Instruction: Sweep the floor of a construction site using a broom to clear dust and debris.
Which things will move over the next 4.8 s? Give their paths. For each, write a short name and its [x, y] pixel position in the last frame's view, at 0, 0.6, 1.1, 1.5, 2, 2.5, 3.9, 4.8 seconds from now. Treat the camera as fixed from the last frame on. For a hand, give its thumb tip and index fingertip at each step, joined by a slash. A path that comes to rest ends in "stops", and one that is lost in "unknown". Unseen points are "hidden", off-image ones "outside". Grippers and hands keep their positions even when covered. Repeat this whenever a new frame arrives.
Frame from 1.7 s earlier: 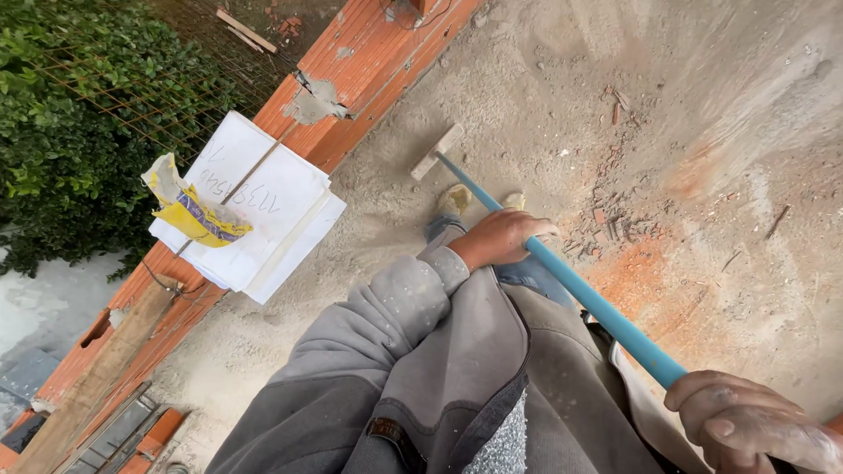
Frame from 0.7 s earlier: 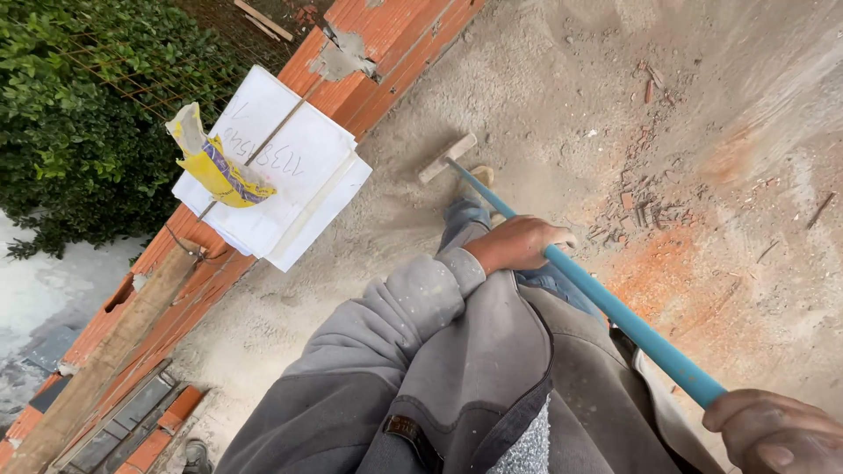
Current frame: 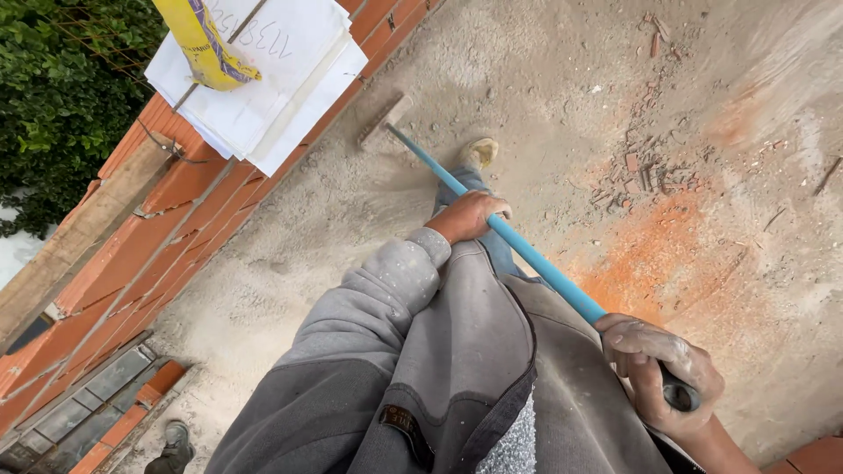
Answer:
broom with blue handle: [502, 226] [450, 240] [384, 274] [291, 344] [176, 340] [173, 358] [325, 256] [527, 253]
left hand: [507, 217]/[511, 215] [469, 226]/[472, 226] [417, 243]/[421, 241] [333, 318]/[334, 311] [235, 308]/[231, 296] [224, 322]/[225, 312] [363, 241]/[369, 225] [531, 244]/[548, 229]
right hand: [649, 343]/[629, 339] [574, 360]/[567, 351] [445, 395]/[440, 390] [333, 460]/[315, 438] [153, 423]/[143, 417] [177, 427]/[169, 418] [376, 363]/[367, 366] [625, 453]/[620, 441]

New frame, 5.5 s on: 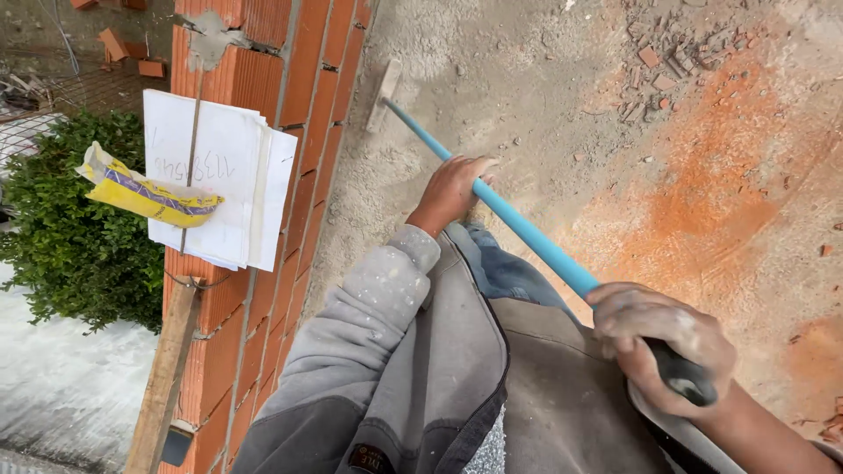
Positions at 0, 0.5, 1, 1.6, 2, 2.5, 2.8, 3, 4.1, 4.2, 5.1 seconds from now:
broom with blue handle: [486, 194] [578, 164] [571, 136] [709, 60] outside outside outside outside outside outside outside
left hand: [498, 179]/[502, 165] [576, 147]/[592, 136] [571, 118]/[585, 105] [693, 72]/[711, 60] outside outside outside outside outside outside outside

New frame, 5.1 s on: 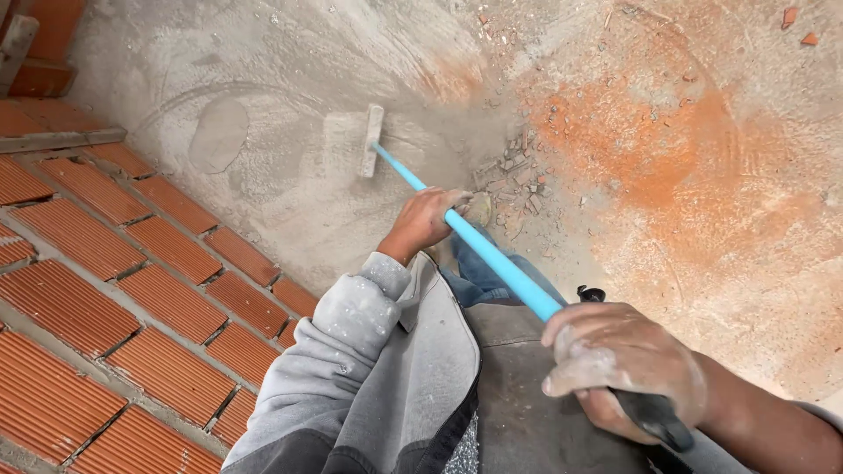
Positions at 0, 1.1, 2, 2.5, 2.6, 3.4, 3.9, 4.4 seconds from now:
broom with blue handle: [458, 222] [190, 171] [240, 127] [261, 56] [268, 76] outside outside outside
left hand: [471, 209]/[474, 195] [239, 174]/[228, 160] [316, 140]/[329, 126] [363, 106]/[375, 96] [366, 111]/[378, 102] [51, 84]/[57, 82] outside outside
right hand: [578, 377]/[554, 382] [186, 233]/[189, 219] [156, 183]/[176, 206] [60, 72]/[97, 103] [24, 112]/[107, 130] outside outside outside

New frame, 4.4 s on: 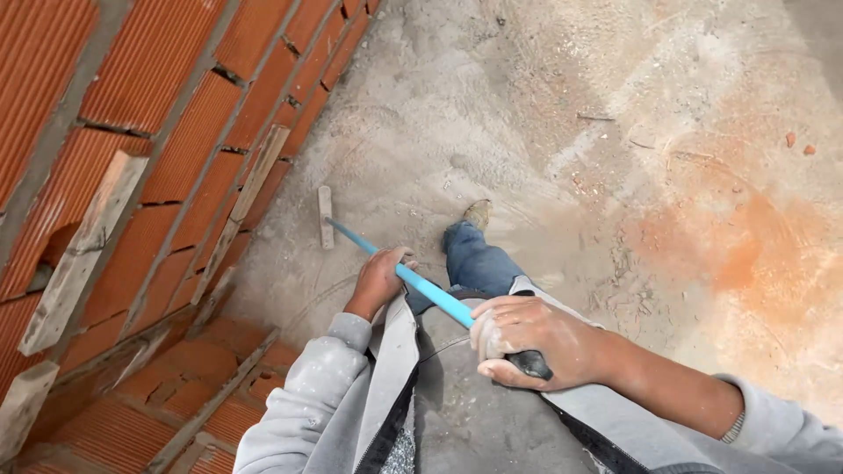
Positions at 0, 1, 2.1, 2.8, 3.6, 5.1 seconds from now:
broom with blue handle: [408, 276] [610, 7] outside [767, 113] [759, 189] [739, 268]
left hand: [417, 263]/[409, 252] [554, 56]/[551, 46] [673, 71]/[691, 78] [666, 160]/[683, 166] [660, 211]/[673, 216] [744, 268]/[754, 273]
right hand: [483, 368]/[501, 364] [720, 32]/[724, 42] outside outside outside unknown

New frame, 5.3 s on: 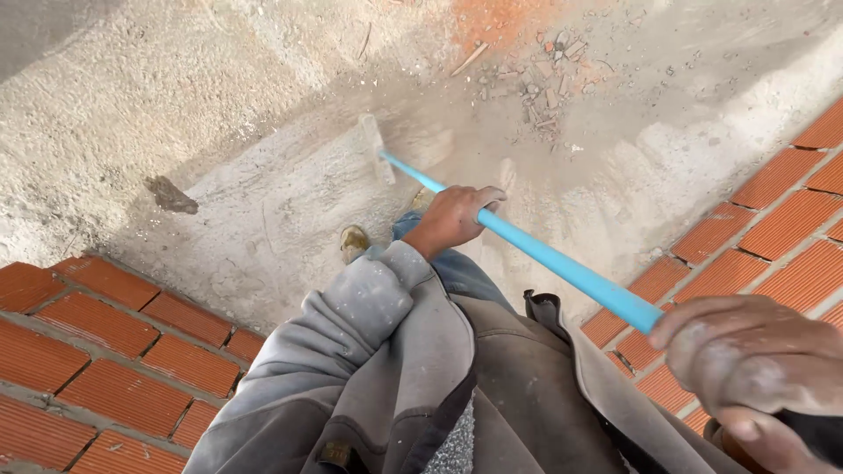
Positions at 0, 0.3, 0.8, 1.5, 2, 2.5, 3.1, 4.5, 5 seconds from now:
broom with blue handle: [491, 221] [476, 204] [253, 217] [75, 199] outside outside outside outside outside
left hand: [493, 207]/[499, 197] [481, 195]/[490, 185] [301, 207]/[303, 190] [186, 165]/[188, 143] outside outside outside outside outside
right hand: [703, 385]/[721, 396] [575, 348]/[596, 372] [348, 313]/[346, 316] outside outside outside outside outside outside

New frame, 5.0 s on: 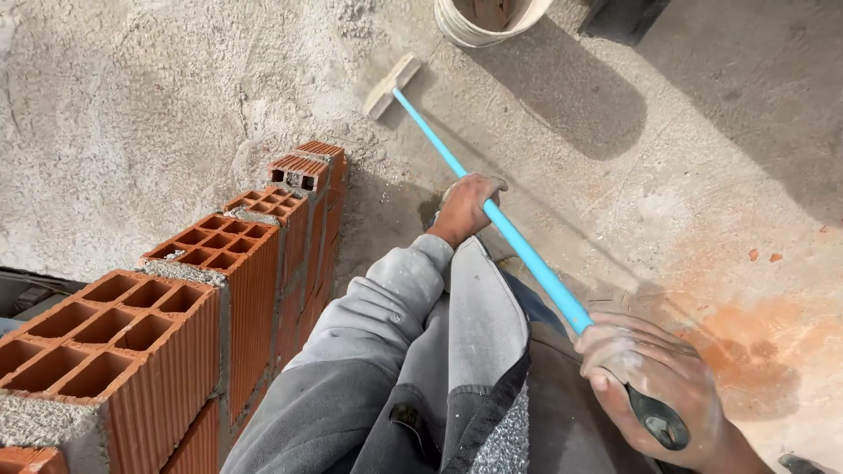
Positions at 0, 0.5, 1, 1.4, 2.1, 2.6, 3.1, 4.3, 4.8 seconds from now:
broom with blue handle: [495, 213] [455, 228] [484, 293] [488, 381] [424, 410] [360, 472] [388, 433] [456, 345] [476, 313]
left hand: [496, 191]/[502, 179] [466, 215]/[470, 203] [488, 256]/[493, 246] [486, 324]/[488, 316] [444, 347]/[445, 339] [381, 408]/[378, 396] [404, 366]/[405, 353] [457, 302]/[459, 298] [478, 280]/[477, 276]
right hand: [588, 353]/[593, 361] [566, 394]/[568, 390] [582, 460]/[586, 460] outside outside outside outside outside outside

